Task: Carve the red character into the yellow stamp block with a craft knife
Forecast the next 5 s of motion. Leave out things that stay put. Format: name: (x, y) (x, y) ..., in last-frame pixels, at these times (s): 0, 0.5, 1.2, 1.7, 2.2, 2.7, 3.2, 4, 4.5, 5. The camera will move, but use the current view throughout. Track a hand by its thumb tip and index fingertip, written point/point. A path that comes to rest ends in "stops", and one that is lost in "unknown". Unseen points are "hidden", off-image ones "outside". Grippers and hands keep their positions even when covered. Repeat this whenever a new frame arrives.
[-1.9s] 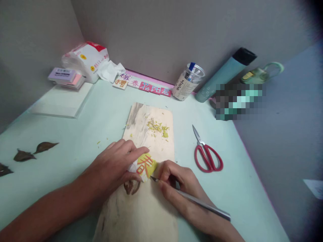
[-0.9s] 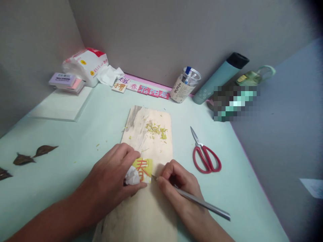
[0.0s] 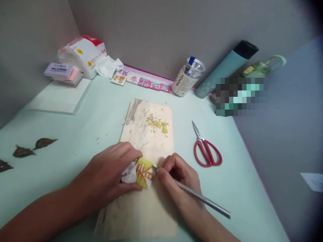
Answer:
silver craft knife: (191, 192) (191, 195) (189, 199) (189, 201) (185, 202) (185, 205) (183, 204) (187, 203) (193, 184) (171, 180)
crumpled white tissue: (129, 173) (126, 174) (128, 174) (128, 173) (129, 173) (128, 172) (129, 173) (129, 173) (136, 170) (135, 166)
left hand: (139, 180)/(142, 160) (133, 180)/(142, 163) (136, 180)/(141, 164) (136, 179)/(140, 164) (136, 180)/(141, 164) (137, 181)/(141, 164) (136, 180)/(141, 163) (138, 180)/(143, 164) (142, 172)/(153, 154) (143, 162)/(145, 170)
right hand: (159, 169)/(169, 179) (158, 169)/(167, 181) (159, 166)/(165, 180) (158, 167)/(164, 181) (159, 169)/(164, 181) (157, 171)/(163, 184) (155, 173)/(162, 186) (155, 172)/(163, 187) (163, 162)/(166, 166) (145, 191)/(155, 167)

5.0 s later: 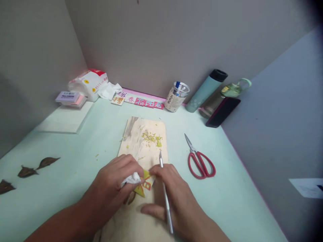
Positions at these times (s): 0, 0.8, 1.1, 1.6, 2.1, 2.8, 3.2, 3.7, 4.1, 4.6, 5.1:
silver craft knife: (166, 192) (158, 200) (188, 189) (187, 193) (181, 185) (183, 195) (187, 187) (184, 193) (184, 205) (170, 209) (169, 209)
crumpled white tissue: (131, 179) (128, 162) (128, 173) (130, 180) (131, 179) (133, 179) (132, 191) (134, 190) (137, 190) (133, 187) (131, 180)
left hand: (139, 175)/(141, 183) (134, 161)/(138, 139) (135, 188)/(138, 160) (130, 186)/(142, 164) (133, 183)/(144, 166) (135, 186)/(141, 165) (129, 200)/(139, 163) (133, 200)/(138, 180) (136, 196)/(136, 184) (130, 188)/(133, 184) (132, 184)/(149, 162)
right hand: (141, 205)/(150, 180) (140, 192)/(150, 187) (166, 173)/(157, 171) (160, 182)/(163, 187) (158, 180)/(160, 182) (158, 181)/(163, 192) (162, 175)/(163, 175) (159, 177)/(158, 183) (156, 181)/(156, 188) (150, 186)/(147, 191) (149, 186)/(147, 192)

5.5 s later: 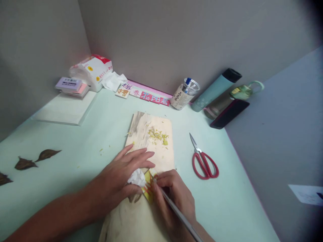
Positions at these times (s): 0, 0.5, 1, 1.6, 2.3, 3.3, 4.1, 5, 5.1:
yellow stamp block with red character: (150, 185) (150, 185) (150, 185) (150, 184) (150, 185) (151, 186) (150, 185) (152, 176) (154, 173)
silver craft knife: (177, 211) (174, 211) (173, 212) (174, 212) (176, 213) (178, 215) (183, 216) (189, 210) (191, 208)
left hand: (136, 181)/(155, 166) (136, 182)/(154, 167) (137, 180)/(153, 166) (137, 181)/(153, 167) (136, 181)/(153, 168) (137, 181)/(153, 167) (137, 180)/(153, 167) (133, 183)/(148, 165) (133, 179)/(147, 164)
right hand: (157, 184)/(153, 190) (157, 185)/(153, 190) (157, 184)/(152, 192) (158, 185)/(153, 194) (159, 186)/(154, 195) (161, 190)/(159, 202) (161, 190)/(161, 203) (163, 182)/(163, 196) (164, 181)/(164, 194)

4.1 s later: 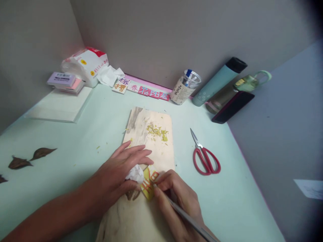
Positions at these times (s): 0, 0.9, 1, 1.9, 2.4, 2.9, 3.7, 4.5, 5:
yellow stamp block with red character: (149, 182) (151, 173) (153, 170) (152, 174) stops
silver craft knife: (183, 214) (189, 207) (192, 205) (191, 200) (192, 210) (189, 215) stops
left hand: (136, 177)/(152, 164) (132, 180)/(146, 162) (131, 176)/(146, 161) (136, 176)/(149, 159) (138, 177)/(149, 159) (134, 175)/(149, 162) stops
right hand: (160, 187)/(160, 201) (162, 179)/(162, 193) (163, 178)/(163, 191) (161, 180)/(168, 192) (163, 181)/(166, 195) (162, 183)/(166, 197) (161, 185)/(165, 199) stops

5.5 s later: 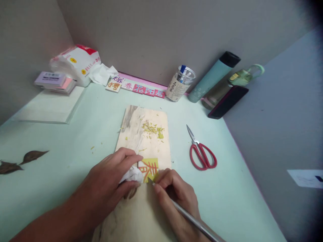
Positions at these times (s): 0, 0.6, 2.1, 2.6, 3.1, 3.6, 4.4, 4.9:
silver craft knife: (184, 212) (182, 211) (186, 214) (187, 216) (187, 209) (187, 215) (189, 201) (189, 201)
right hand: (158, 185)/(163, 198) (158, 185)/(162, 198) (158, 184)/(163, 198) (158, 187)/(165, 200) (158, 191)/(167, 201) (157, 194)/(165, 204) (161, 179)/(167, 189) (160, 182)/(167, 191)

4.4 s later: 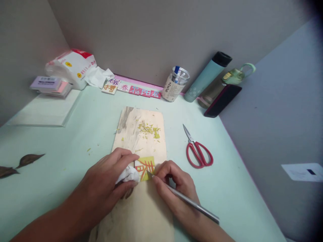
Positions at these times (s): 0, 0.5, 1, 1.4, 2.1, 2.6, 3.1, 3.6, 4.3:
silver craft knife: (183, 198) (183, 198) (183, 200) (182, 201) (182, 202) (184, 199) (182, 205) (183, 199) (181, 210)
right hand: (157, 178)/(162, 188) (155, 180)/(162, 189) (155, 181)/(162, 190) (154, 182)/(161, 191) (155, 182)/(162, 191) (156, 180)/(162, 188) (154, 184)/(162, 194) (156, 180)/(162, 190) (154, 187)/(159, 199)

